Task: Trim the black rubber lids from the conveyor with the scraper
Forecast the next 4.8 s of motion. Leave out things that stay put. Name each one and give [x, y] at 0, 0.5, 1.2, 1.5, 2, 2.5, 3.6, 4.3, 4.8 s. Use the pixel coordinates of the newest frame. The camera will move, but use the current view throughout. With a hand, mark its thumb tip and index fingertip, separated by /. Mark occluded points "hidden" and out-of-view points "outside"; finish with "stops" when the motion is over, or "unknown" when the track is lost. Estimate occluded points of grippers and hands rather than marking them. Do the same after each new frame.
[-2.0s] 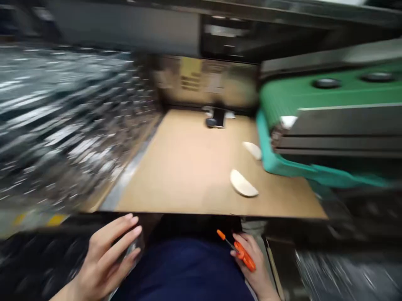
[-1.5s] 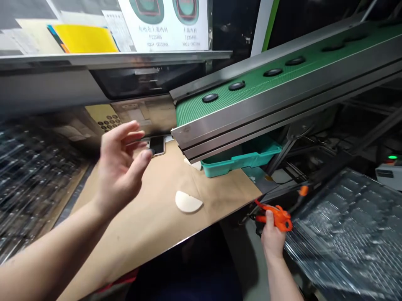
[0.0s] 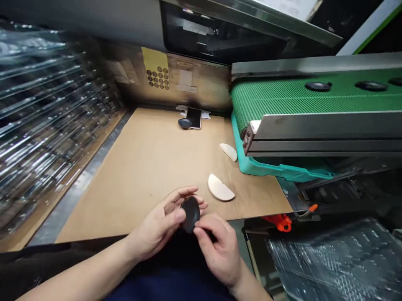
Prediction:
black oval rubber lid: [190, 214] [169, 204] [172, 208] [169, 204] [168, 200] [167, 204] [170, 204] [167, 203] [166, 209]
cream half-moon scraper: [220, 189] [213, 189] [183, 207] [175, 220] [166, 216] [173, 206] [184, 216] [173, 225] [173, 208]
left hand: [183, 211]/[195, 189] [154, 191]/[177, 183] [169, 192]/[189, 186] [163, 191]/[182, 186] [149, 181]/[174, 192] [149, 181]/[174, 191] [164, 187]/[181, 184] [161, 187]/[170, 190] [145, 185]/[174, 195]
right hand: [202, 229]/[197, 228] [212, 195]/[211, 184] [180, 208]/[176, 199] [173, 218]/[169, 212] [163, 214]/[162, 208] [165, 212]/[163, 207] [179, 214]/[177, 209] [171, 222]/[168, 214] [166, 212]/[164, 205]

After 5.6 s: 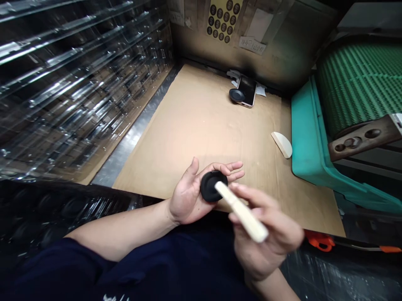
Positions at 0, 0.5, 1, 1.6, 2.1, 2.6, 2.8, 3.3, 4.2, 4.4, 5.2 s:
cream half-moon scraper: [241, 212] [198, 225] [191, 219] [216, 217] [259, 240] [233, 208] [234, 207] [238, 207] [262, 219] [261, 217] [239, 208]
left hand: [195, 157]/[227, 176] [195, 155]/[228, 180] [203, 158]/[228, 179] [212, 166]/[239, 171] [208, 160]/[239, 169] [219, 172]/[243, 179] [219, 173]/[242, 179] [219, 171]/[241, 178] [210, 161]/[242, 172] [209, 161]/[242, 171] [219, 174]/[242, 173]
right hand: [234, 218]/[244, 215] [203, 232]/[181, 213] [201, 234]/[180, 214] [222, 230]/[203, 211] [243, 248]/[245, 220] [237, 211]/[228, 192] [240, 211]/[230, 191] [239, 207]/[230, 188] [247, 210]/[261, 199] [247, 209]/[258, 196] [239, 210]/[233, 190]

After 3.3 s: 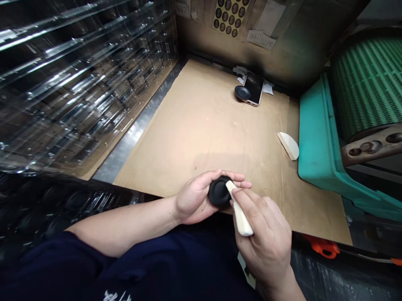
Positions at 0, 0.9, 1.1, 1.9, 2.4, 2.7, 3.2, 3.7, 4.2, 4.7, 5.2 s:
black oval rubber lid: [220, 191] [220, 193] [221, 192] [221, 196] [219, 200] [219, 202] [216, 194] [205, 191] [216, 199] [229, 210] [227, 205]
cream half-moon scraper: [239, 209] [265, 223] [264, 221] [241, 211] [240, 210] [233, 213] [204, 220] [219, 207] [218, 215] [257, 245] [234, 232]
left hand: [221, 171]/[243, 179] [211, 161]/[245, 173] [210, 160]/[245, 172] [221, 174]/[245, 174] [219, 175]/[243, 176] [219, 176]/[243, 182] [204, 157]/[237, 179] [217, 170]/[234, 172] [217, 172]/[240, 175] [210, 166]/[246, 179] [214, 174]/[240, 185]
right hand: [241, 209]/[232, 189] [249, 213]/[265, 203] [249, 211]/[262, 200] [240, 212]/[235, 192] [238, 214]/[233, 195] [232, 215]/[228, 197] [214, 227]/[203, 206] [222, 219]/[213, 198] [225, 225]/[214, 205] [240, 238]/[249, 224] [222, 225]/[224, 210]

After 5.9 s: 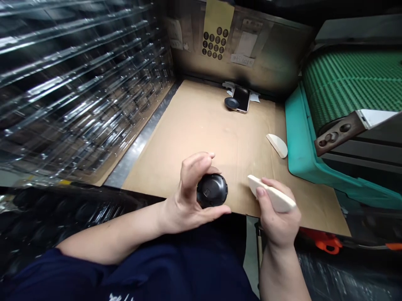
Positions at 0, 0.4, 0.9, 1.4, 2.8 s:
black oval rubber lid: [212, 191] [203, 167] [187, 136] hidden [182, 116]
black oval rubber lid: [232, 103] [232, 103] [232, 103] [232, 103] [219, 187]
cream half-moon scraper: [271, 194] [262, 193] [261, 195] [264, 197] [211, 222]
left hand: [225, 212]/[208, 161] [200, 152]/[200, 156] [183, 142]/[187, 127] [199, 118]/[197, 111] [219, 171]/[239, 176]
right hand: [258, 192]/[262, 184] [252, 190]/[254, 183] [254, 193]/[253, 185] [258, 194]/[257, 186] [218, 226]/[207, 210]

